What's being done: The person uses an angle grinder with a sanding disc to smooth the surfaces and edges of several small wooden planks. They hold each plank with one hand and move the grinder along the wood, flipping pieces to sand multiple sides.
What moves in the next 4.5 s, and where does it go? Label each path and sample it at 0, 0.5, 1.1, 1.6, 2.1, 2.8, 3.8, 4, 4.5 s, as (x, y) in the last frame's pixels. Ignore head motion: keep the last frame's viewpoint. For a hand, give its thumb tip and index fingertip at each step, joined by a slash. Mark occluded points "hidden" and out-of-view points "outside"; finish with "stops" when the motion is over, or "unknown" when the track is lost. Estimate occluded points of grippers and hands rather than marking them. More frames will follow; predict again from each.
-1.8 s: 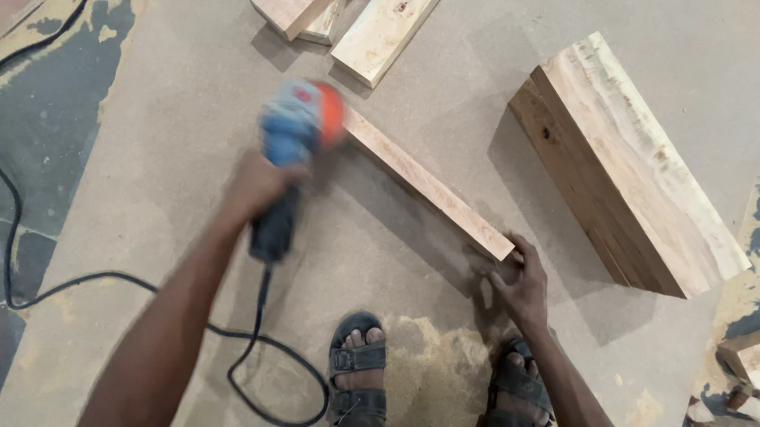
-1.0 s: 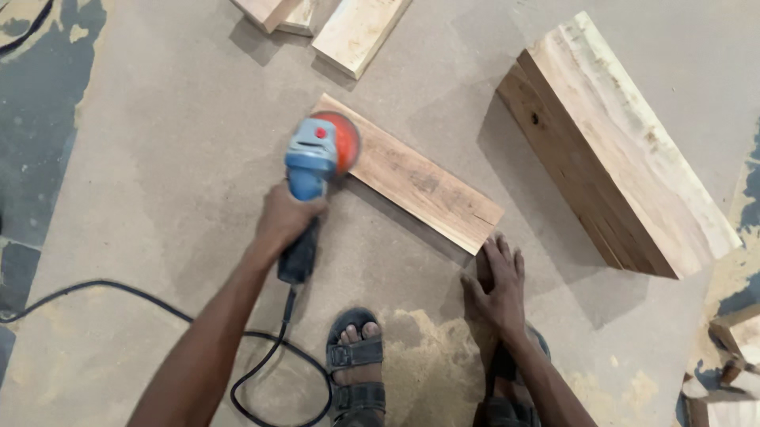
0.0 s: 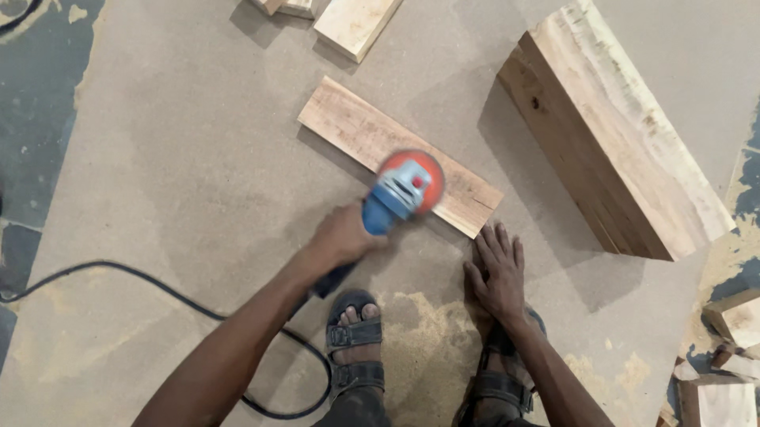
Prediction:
blue angle grinder with orange sanding disc: (382, 213) (282, 156) (293, 137) (373, 185) (232, 144) (397, 229) (424, 203) (433, 229) (310, 150)
left hand: (382, 241)/(366, 216) (305, 179)/(291, 178) (315, 159)/(301, 155) (374, 213)/(359, 192) (257, 162)/(245, 164) (398, 257)/(380, 224) (430, 233)/(414, 218) (430, 255)/(418, 227) (334, 171)/(320, 167)
right hand: (467, 263)/(479, 230) (468, 265)/(479, 233) (469, 265)/(481, 231) (465, 268)/(478, 232) (459, 281)/(478, 235) (480, 290)/(487, 256) (489, 306)/(493, 275) stops

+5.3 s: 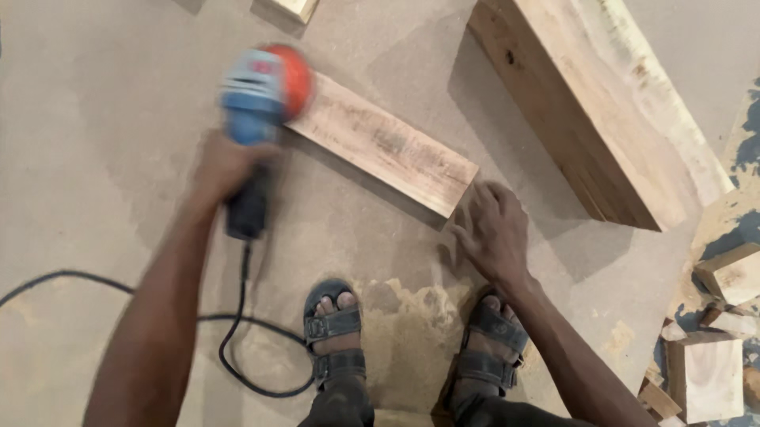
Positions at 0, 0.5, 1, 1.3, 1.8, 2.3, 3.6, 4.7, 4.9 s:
blue angle grinder with orange sanding disc: (252, 127) (121, 175) (120, 194) (110, 198) (121, 199) (192, 160) (159, 104) (406, 241) (396, 233)
short wooden plank with cracked end: (373, 139) (373, 139) (359, 115) (343, 154) (375, 123) (381, 132) (375, 126) stops
left hand: (274, 155)/(262, 155) (146, 183)/(138, 178) (149, 210)/(141, 199) (142, 209)/(135, 200) (152, 213)/(147, 203) (215, 183)/(206, 178) (196, 120)/(192, 122) (405, 274)/(385, 230) (398, 270)/(380, 235)
right hand: (453, 231)/(479, 189) (425, 230)/(432, 205) (439, 188)/(440, 134) (439, 205)/(431, 183) (482, 189)/(458, 194) (507, 197)/(484, 200) (480, 263)/(478, 249) (486, 276)/(481, 267) (486, 274)/(481, 265)

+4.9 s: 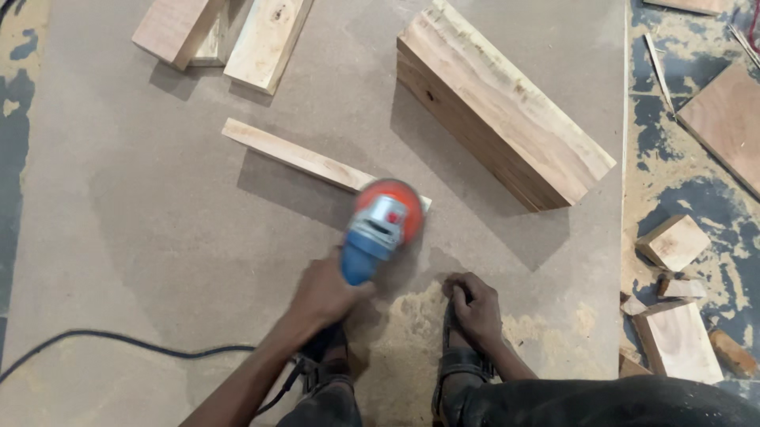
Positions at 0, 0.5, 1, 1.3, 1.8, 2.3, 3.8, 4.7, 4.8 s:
blue angle grinder with orange sanding disc: (361, 259) (117, 219) (137, 244) (158, 240) (235, 194) (319, 190) outside (181, 275) (197, 279)
short wooden plank with cracked end: (325, 168) (325, 168) (356, 174) (368, 176) (362, 169) (357, 162) (428, 200) (436, 190) (440, 190)
left hand: (367, 290)/(350, 264) (145, 221)/(141, 219) (157, 242)/(155, 242) (179, 244)/(175, 244) (254, 209)/(242, 206) (320, 211)/(306, 196) outside (221, 348)/(182, 292) (239, 353)/(199, 292)
right hand: (457, 288)/(452, 280) (406, 243)/(428, 199) (457, 212)/(442, 214) (468, 219)/(455, 213) (467, 214)/(455, 209) (463, 215)/(451, 210) (433, 191)/(466, 138) (436, 196)/(455, 141) (436, 198)/(455, 144)

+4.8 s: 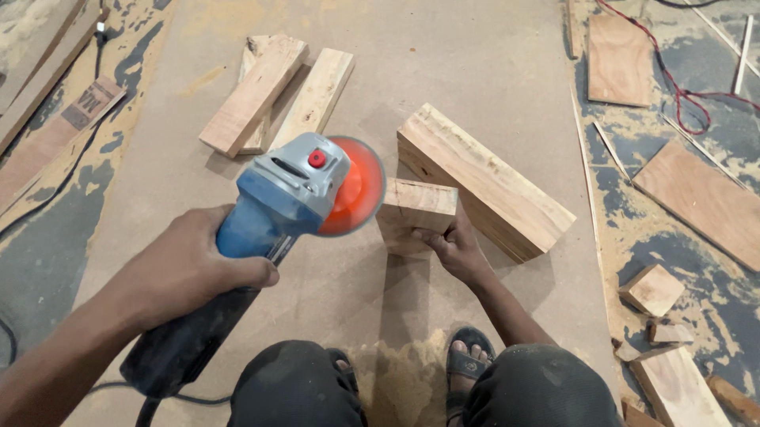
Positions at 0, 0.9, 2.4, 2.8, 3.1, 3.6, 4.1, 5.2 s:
blue angle grinder with orange sanding disc: (256, 235) (251, 226) (114, 184) (227, 218) (262, 240) (314, 233) (207, 226) (149, 219)
left hand: (273, 275)/(254, 253) (271, 259)/(249, 245) (144, 241)/(78, 189) (245, 258)/(219, 235) (281, 279)/(258, 251) (318, 287)/(298, 246) (218, 270)/(204, 240) (178, 245)/(159, 230)

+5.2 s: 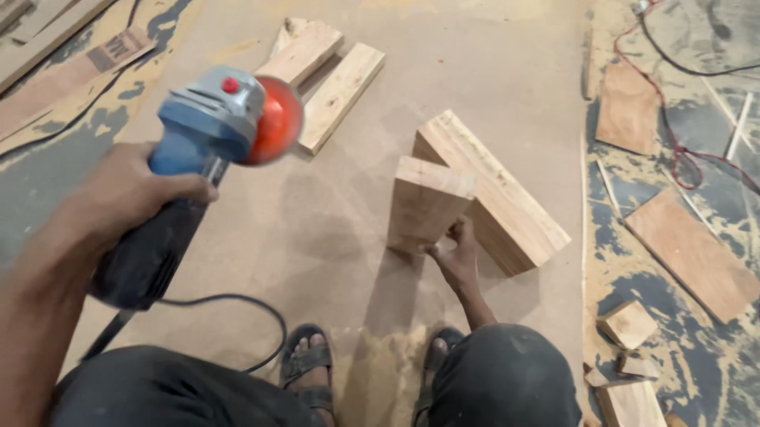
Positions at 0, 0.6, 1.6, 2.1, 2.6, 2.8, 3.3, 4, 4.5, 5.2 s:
blue angle grinder with orange sanding disc: (190, 161) (155, 132) (187, 148) (226, 193) (254, 205) (262, 204) (325, 216) (218, 197) (275, 212) (286, 201)
short wooden plank with cracked end: (425, 208) (401, 231) (417, 230) (394, 213) (401, 210) (402, 207) (394, 224) (401, 200) (406, 203) (399, 206)
left hand: (212, 190)/(194, 175) (179, 140)/(173, 140) (210, 163)/(211, 161) (246, 219)/(237, 219) (275, 232)/(250, 232) (280, 238)/(259, 232) (335, 254)/(307, 239) (240, 227)/(220, 217) (289, 246)/(269, 235) (305, 241)/(288, 231)
right hand: (422, 239)/(445, 213) (438, 264)/(443, 243) (453, 223)/(446, 197) (410, 205)/(438, 170) (395, 223)/(402, 197) (394, 222)/(403, 194) (396, 214)/(406, 185) stops

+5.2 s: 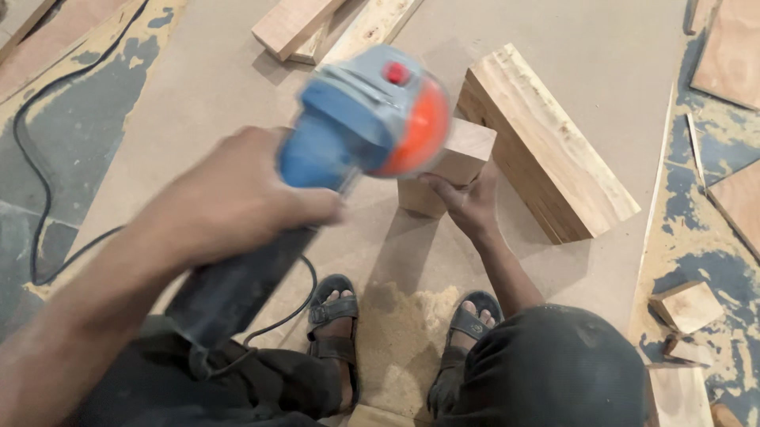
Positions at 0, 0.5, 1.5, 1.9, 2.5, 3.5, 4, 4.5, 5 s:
blue angle grinder with orange sanding disc: (318, 166) (284, 162) (231, 147) (233, 140) (327, 226) (338, 227) (342, 239) (335, 228) (323, 221)
short wooden plank with cracked end: (437, 168) (445, 167) (454, 167) (460, 172) (471, 162) (479, 160) (482, 152) (480, 154) (475, 153)
left hand: (341, 216)/(318, 200) (302, 206)/(282, 194) (250, 169)/(245, 163) (255, 174)/(254, 152) (336, 254)/(335, 232) (348, 257)/(344, 225) (348, 268)/(353, 224) (351, 264)/(352, 225) (338, 255)/(336, 220)
right hand: (427, 179)/(445, 146) (429, 183)/(447, 151) (447, 185)/(456, 149) (473, 184)/(457, 151) (468, 171)/(466, 147) (477, 169)/(472, 147) (473, 156)/(471, 143) (473, 159)/(470, 142) (479, 168)/(468, 141)

